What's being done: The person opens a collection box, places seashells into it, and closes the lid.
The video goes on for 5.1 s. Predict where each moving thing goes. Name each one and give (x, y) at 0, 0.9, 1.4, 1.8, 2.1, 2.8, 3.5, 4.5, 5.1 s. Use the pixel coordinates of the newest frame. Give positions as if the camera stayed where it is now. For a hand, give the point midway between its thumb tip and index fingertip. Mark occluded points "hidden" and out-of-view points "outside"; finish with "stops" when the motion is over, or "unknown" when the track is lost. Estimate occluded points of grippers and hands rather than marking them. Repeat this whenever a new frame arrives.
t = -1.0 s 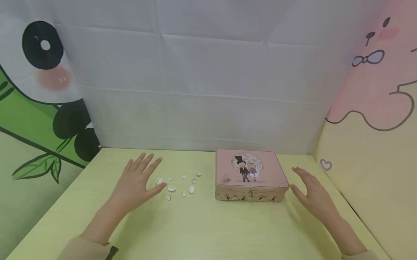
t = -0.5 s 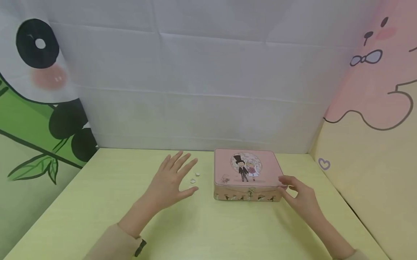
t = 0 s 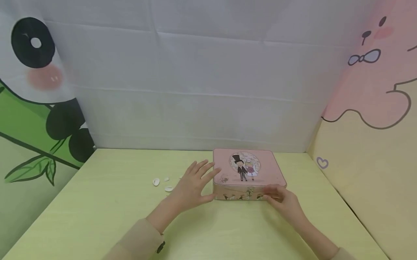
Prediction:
left hand: (212, 181) (220, 187) (219, 186) (219, 186) (219, 186) (219, 186) (220, 184) stops
right hand: (257, 192) (244, 198) (242, 195) (242, 195) (242, 195) (255, 198) (276, 190) (270, 188) (270, 187)

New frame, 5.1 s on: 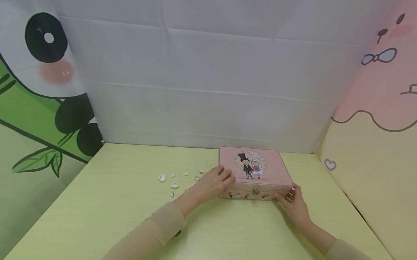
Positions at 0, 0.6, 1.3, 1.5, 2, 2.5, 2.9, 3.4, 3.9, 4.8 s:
pink tin box with hinged lid: (255, 173) (255, 173) (255, 174) (255, 174) (256, 174) (256, 175) (256, 179) (255, 182) (255, 182) (254, 189)
left hand: (224, 180) (225, 180) (227, 179) (227, 179) (227, 172) (226, 171) (227, 166) (228, 159) (227, 157) (211, 167)
right hand: (276, 188) (276, 188) (277, 188) (277, 187) (279, 185) (282, 182) (282, 183) (290, 164) (292, 160) (295, 162)

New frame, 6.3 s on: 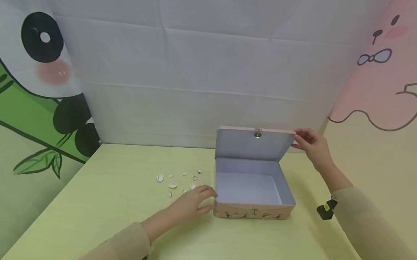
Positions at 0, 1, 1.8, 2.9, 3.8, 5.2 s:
right hand: (287, 135) (282, 131) (277, 139) (274, 144) (268, 146) (264, 150)

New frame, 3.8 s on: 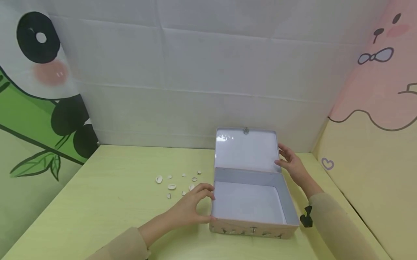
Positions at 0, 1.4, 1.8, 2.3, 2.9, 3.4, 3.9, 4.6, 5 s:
right hand: (270, 152) (266, 156) (266, 156) (273, 158) (276, 166) (274, 173) stops

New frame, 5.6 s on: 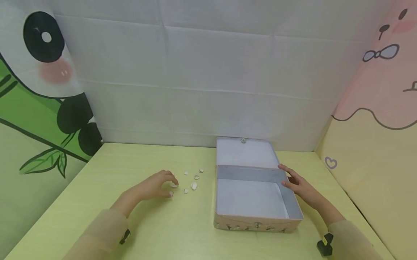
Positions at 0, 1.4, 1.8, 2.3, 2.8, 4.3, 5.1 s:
small white seashell: (171, 194) (179, 187) (194, 184) (216, 186) (227, 189) (226, 203) (226, 203)
left hand: (169, 190) (176, 188) (190, 184) (211, 187) (222, 189) (191, 175) (181, 190)

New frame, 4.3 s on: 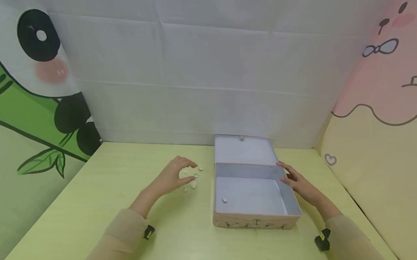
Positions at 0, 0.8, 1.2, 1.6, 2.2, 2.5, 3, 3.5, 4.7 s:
small white seashell: (186, 189) (186, 189) (186, 190) (185, 190) (193, 183) (201, 182) (217, 182) hidden (223, 189)
left hand: (190, 173) (181, 188) (181, 191) (180, 191) (188, 185) (197, 183) (213, 182) (222, 182) (194, 174)

